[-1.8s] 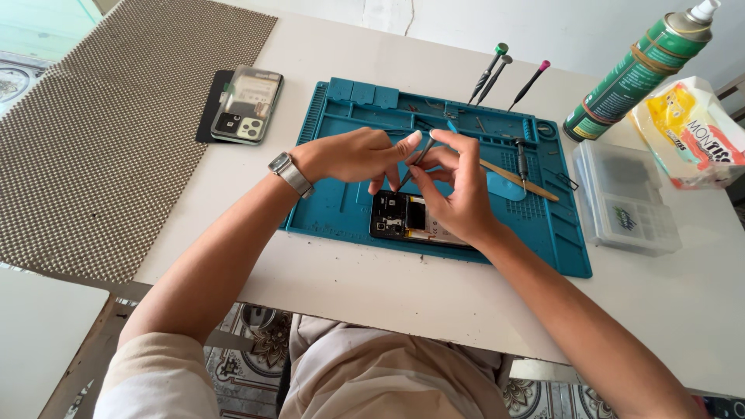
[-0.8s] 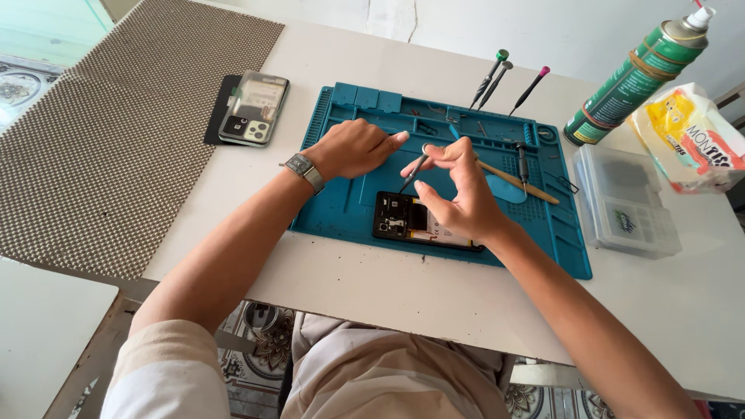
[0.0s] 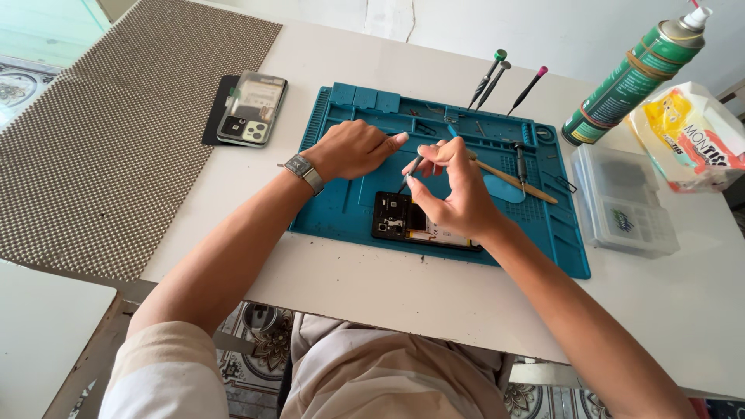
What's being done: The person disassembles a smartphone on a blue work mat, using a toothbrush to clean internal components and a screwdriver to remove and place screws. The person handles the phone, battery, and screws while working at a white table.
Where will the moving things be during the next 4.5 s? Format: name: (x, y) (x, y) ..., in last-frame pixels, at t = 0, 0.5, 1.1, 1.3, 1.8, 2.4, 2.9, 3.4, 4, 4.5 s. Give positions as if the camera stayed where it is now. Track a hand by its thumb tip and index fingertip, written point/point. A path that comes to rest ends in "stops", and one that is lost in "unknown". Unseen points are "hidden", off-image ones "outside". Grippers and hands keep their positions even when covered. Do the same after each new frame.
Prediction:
silver precision screwdriver: (412, 170) (413, 172) (434, 159) (447, 147) (441, 148) (440, 151) (440, 151) (448, 146) stops
left hand: (403, 139)/(362, 163) (404, 140)/(361, 164) (399, 160)/(376, 162) (397, 164)/(380, 162) (410, 172)/(407, 167) (405, 165)/(404, 160) (402, 169)/(409, 164) (416, 176)/(416, 161) stops
right hand: (413, 180)/(427, 163) (407, 192)/(427, 159) (427, 166)/(450, 143) (444, 152)/(471, 129) (439, 154)/(463, 131) (440, 155)/(462, 130) (440, 155)/(463, 130) (446, 152)/(476, 128) stops

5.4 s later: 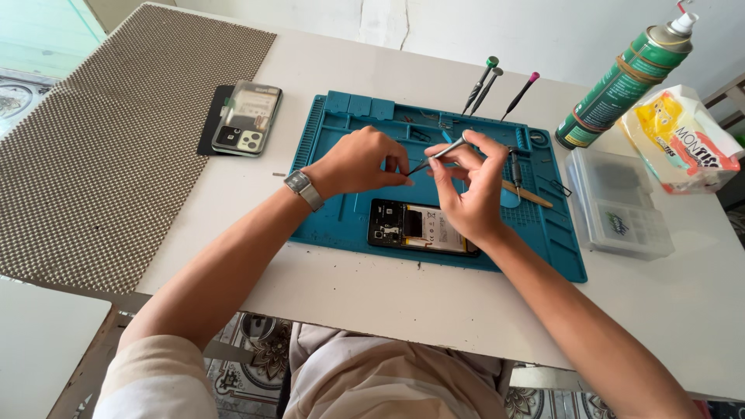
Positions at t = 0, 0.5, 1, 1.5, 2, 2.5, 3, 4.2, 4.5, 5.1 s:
silver precision screwdriver: (436, 156) (412, 163) (405, 169) (391, 176) (383, 179) (380, 187) (383, 182) (385, 181) (384, 185) (465, 130)
left hand: (409, 185)/(400, 176) (393, 147)/(374, 184) (401, 143)/(371, 197) (397, 138)/(369, 196) (389, 133)/(363, 181) (388, 139)/(367, 180) (384, 146)/(386, 153) (377, 154)/(391, 136) (386, 144)/(361, 183) (386, 162)/(380, 164)
right hand: (434, 163)/(464, 136) (407, 171)/(437, 137) (401, 175)/(428, 141) (389, 189)/(401, 158) (386, 199)/(387, 158) (391, 206)/(385, 174) (399, 204)/(388, 169) (390, 204)/(393, 170) (380, 206)/(390, 173) (458, 133)/(488, 111)

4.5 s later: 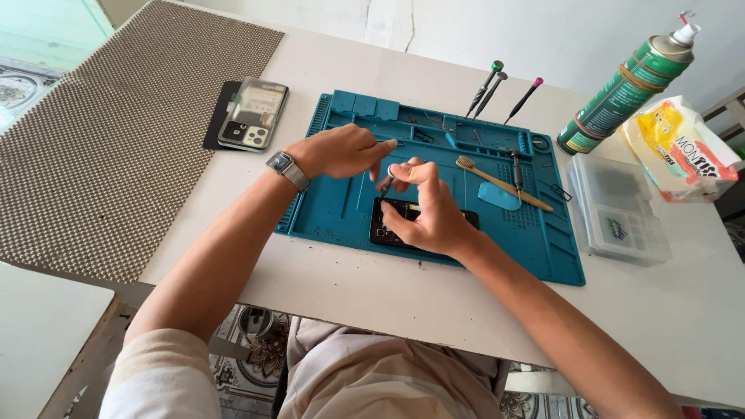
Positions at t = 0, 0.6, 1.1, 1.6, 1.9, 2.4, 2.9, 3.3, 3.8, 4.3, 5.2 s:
silver precision screwdriver: (388, 185) (469, 133) (460, 140) (438, 151) (427, 153) (436, 147) (439, 148) (440, 148) (439, 150) stops
left hand: (391, 145)/(365, 183) (390, 162)/(384, 165) (400, 177)/(403, 171) (385, 171)/(394, 166) (389, 173)/(398, 166) (395, 174)/(402, 164) (400, 172)/(400, 164) (403, 173)/(396, 165) (403, 173)/(397, 166) (404, 174)/(400, 168) (393, 177)/(396, 178)
right hand: (383, 206)/(394, 173) (461, 135)/(492, 115) (458, 141)/(486, 120) (436, 154)/(463, 131) (426, 157)/(449, 134) (434, 152)/(464, 127) (438, 153)/(469, 129) (439, 154)/(471, 130) (440, 154)/(469, 131) (438, 157)/(466, 133) (435, 160)/(466, 132)

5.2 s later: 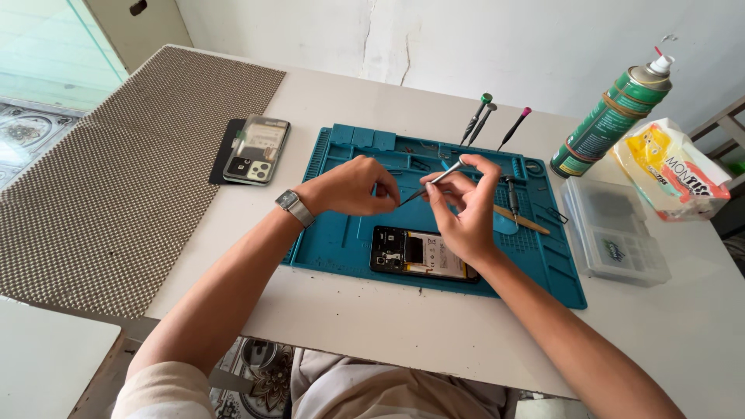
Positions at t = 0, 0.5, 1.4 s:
silver precision screwdriver: (432, 182) (435, 182) (420, 208)
left hand: (391, 204)/(394, 205) (400, 212)/(394, 206) (415, 190)/(396, 245)
right hand: (431, 187)/(459, 161) (434, 185)/(462, 158) (419, 219)/(432, 178)

